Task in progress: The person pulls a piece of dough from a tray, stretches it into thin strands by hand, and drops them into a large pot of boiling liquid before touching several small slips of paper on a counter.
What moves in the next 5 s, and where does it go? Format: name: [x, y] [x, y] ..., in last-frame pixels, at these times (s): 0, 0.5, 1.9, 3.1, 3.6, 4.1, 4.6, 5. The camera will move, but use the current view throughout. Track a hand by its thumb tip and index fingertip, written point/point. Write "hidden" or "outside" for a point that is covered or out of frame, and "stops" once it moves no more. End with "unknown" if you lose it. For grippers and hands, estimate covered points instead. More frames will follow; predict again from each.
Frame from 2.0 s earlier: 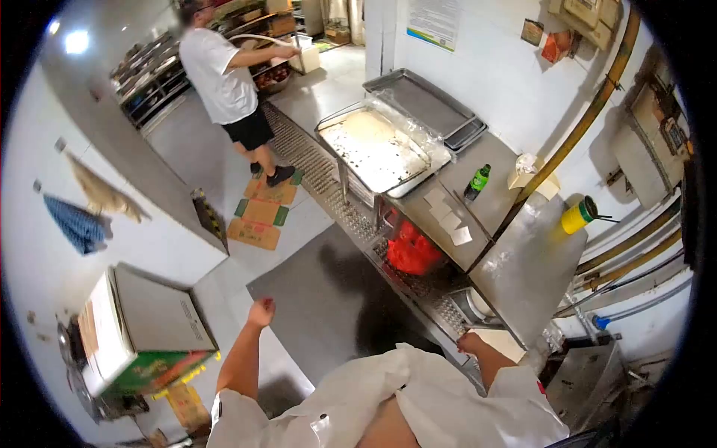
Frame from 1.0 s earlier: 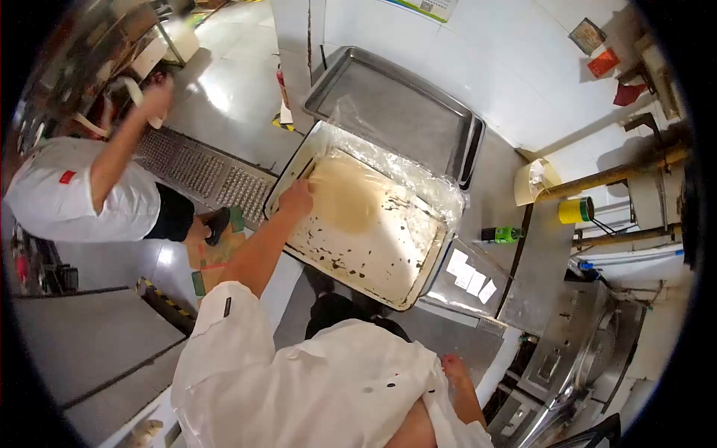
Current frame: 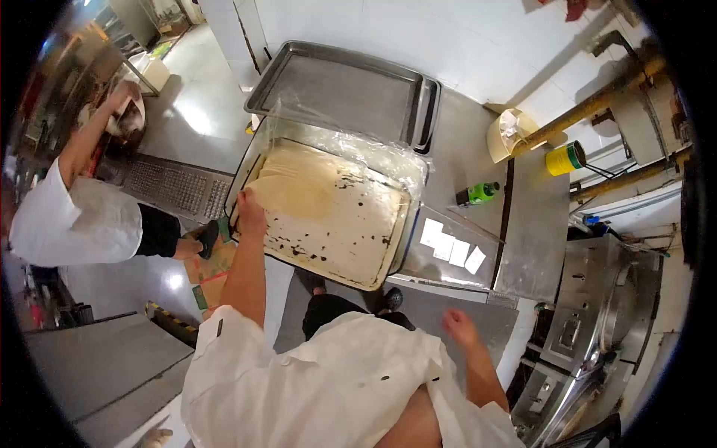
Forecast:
pale dough piece: [289, 195] [473, 235] [352, 367] [433, 370] [414, 425] outside outside outside
left hand: [262, 187]/[266, 189] [423, 229]/[432, 220] [194, 366]/[220, 345] [285, 440]/[289, 423] outside outside outside outside
right hand: [448, 314]/[447, 312] [503, 261]/[469, 246] [503, 313]/[493, 296] [527, 264]/[517, 264] [537, 261]/[525, 260] [495, 261]/[482, 271] [349, 197]/[346, 204] [209, 333]/[217, 333]

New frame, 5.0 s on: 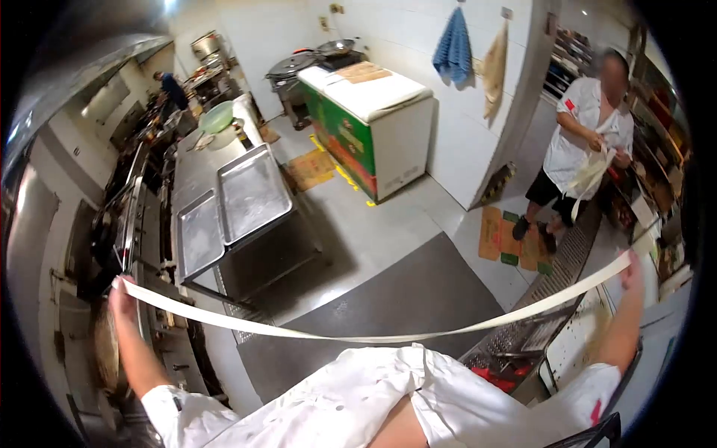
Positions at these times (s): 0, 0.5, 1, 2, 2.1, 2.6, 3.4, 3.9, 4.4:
pale dough piece: [375, 338] [213, 410] [228, 446] [219, 44] [160, 104] [248, 352] outside [345, 418] [99, 52]
left hand: [123, 277]/[131, 279] [70, 321]/[76, 318] [78, 337]/[81, 332] [104, 350]/[110, 353] [139, 363]/[144, 363] [140, 374]/[144, 369] [133, 408]/[138, 402] [202, 367]/[215, 361] [163, 304]/[176, 301]
right hand: [628, 251]/[621, 253] [625, 187]/[611, 191] [569, 193]/[562, 189] [392, 298]/[397, 296] [400, 315]/[405, 310] [366, 224]/[361, 212] [478, 337]/[474, 328] [424, 261]/[432, 271] [481, 234]/[483, 241]

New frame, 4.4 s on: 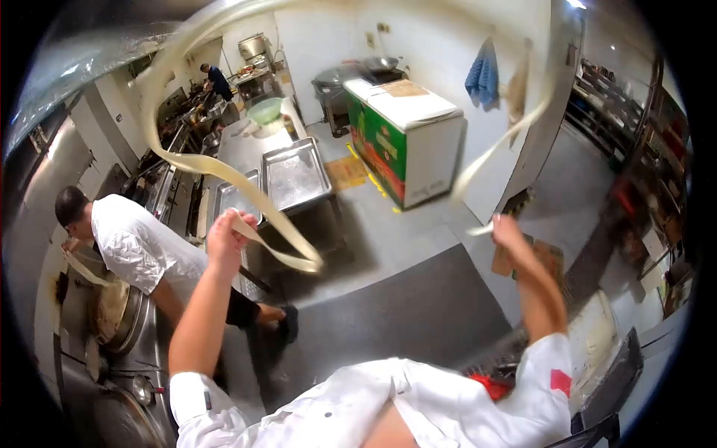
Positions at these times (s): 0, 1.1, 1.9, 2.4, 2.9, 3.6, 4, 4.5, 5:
pale dough piece: [230, 11] [595, 267] [504, 377] [461, 388] [425, 433] [224, 394] [244, 363] [228, 378] [238, 345]
left hand: [230, 211]/[241, 213] [216, 215]/[224, 215] [175, 215]/[204, 217] [242, 166]/[276, 158] [301, 135]/[351, 157] [111, 257]/[184, 288] [67, 200]/[84, 174] [157, 294]/[193, 304] [203, 301]/[216, 287]
right hand: [493, 217]/[494, 225] [497, 247]/[497, 250] [674, 244]/[656, 229] unknown

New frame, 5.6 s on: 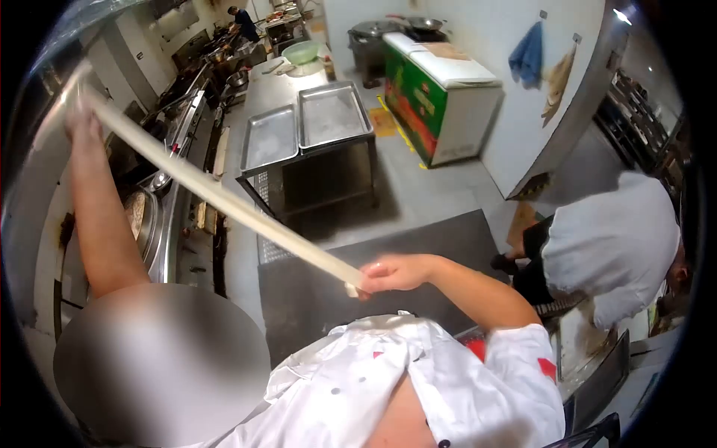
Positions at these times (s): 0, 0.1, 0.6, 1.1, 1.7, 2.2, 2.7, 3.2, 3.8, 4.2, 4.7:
pale dough piece: [224, 202] [268, 259] [345, 226] [362, 223] [374, 260] [381, 248] [373, 251] [369, 237] [273, 260] [155, 221] [148, 206]
left hand: [89, 97]/[92, 95] [154, 200]/[152, 200] [337, 231]/[343, 224] [352, 245]/[355, 238] [369, 260]/[368, 257] [375, 254]/[360, 251] [197, 369]/[203, 370] [211, 359]/[216, 361] [123, 362]/[128, 363] [113, 269]/[118, 265] [162, 213]/[146, 205]
right hand: [365, 287]/[362, 296] [375, 289]/[369, 303] [369, 214]/[325, 226] [376, 198]/[353, 218] [402, 238]/[376, 254] [387, 251]/[398, 251] [525, 93]/[520, 96] [552, 69]/[549, 71] [519, 70]/[515, 68] [251, 112]/[262, 101] [146, 199]/[145, 199]

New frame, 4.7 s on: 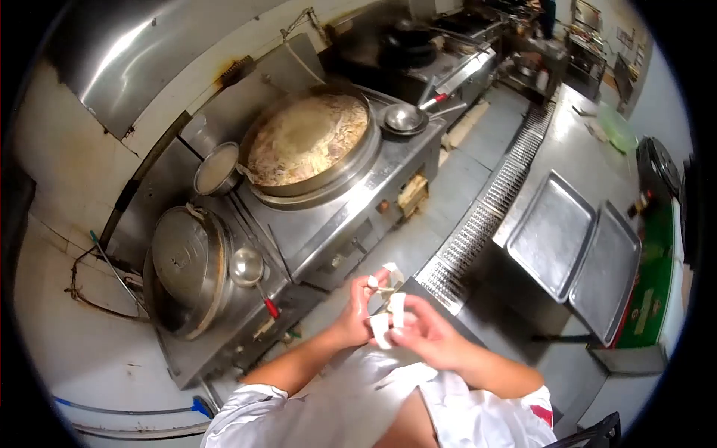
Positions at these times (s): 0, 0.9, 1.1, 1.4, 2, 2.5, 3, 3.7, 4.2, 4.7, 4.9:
pale dough piece: [385, 307] [273, 83] [298, 121] [287, 121] hidden hidden hidden hidden hidden hidden hidden
left hand: [397, 320]/[379, 281] [260, 61]/[252, 59] [285, 122]/[284, 116] [277, 111]/[276, 106] [458, 327]/[467, 322] [511, 361]/[512, 353] unknown
right hand: [397, 334]/[391, 304] [394, 183]/[397, 184] [405, 192]/[409, 193] [430, 235]/[431, 239] [474, 382]/[472, 380] outside outside unknown

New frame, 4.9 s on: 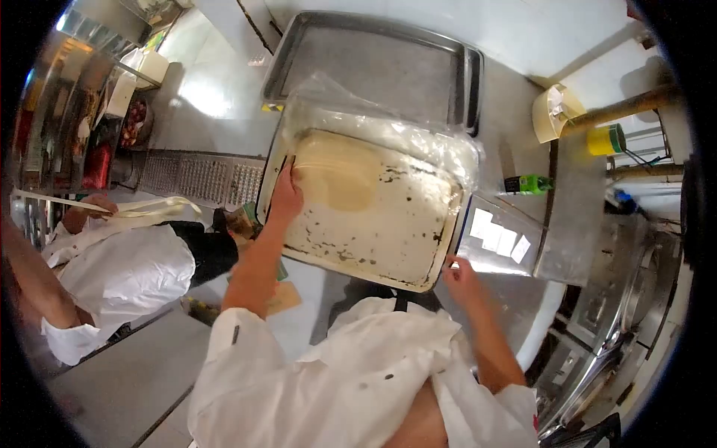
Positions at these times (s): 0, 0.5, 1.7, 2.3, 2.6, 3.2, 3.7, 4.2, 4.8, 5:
pale dough piece: [336, 183] [334, 184] [511, 271] [487, 278] [490, 280] [484, 260] [506, 287] [527, 327] outside outside
clear plastic film: [387, 123] [387, 123] [387, 123] [396, 134] [398, 135] [381, 159] stops
left hand: [295, 178]/[291, 167] [298, 174]/[289, 173] [482, 273]/[484, 272] [333, 91]/[334, 78] [325, 87]/[329, 79] [328, 222]/[319, 213] [457, 341]/[476, 309] [535, 370]/[538, 325] outside outside
right hand: [446, 269]/[450, 260] [456, 288]/[457, 282] [555, 290]/[545, 270] [556, 290]/[526, 253] [544, 279]/[512, 245] [541, 259]/[506, 228] [551, 294]/[527, 272] [558, 315]/[528, 305] outside outside

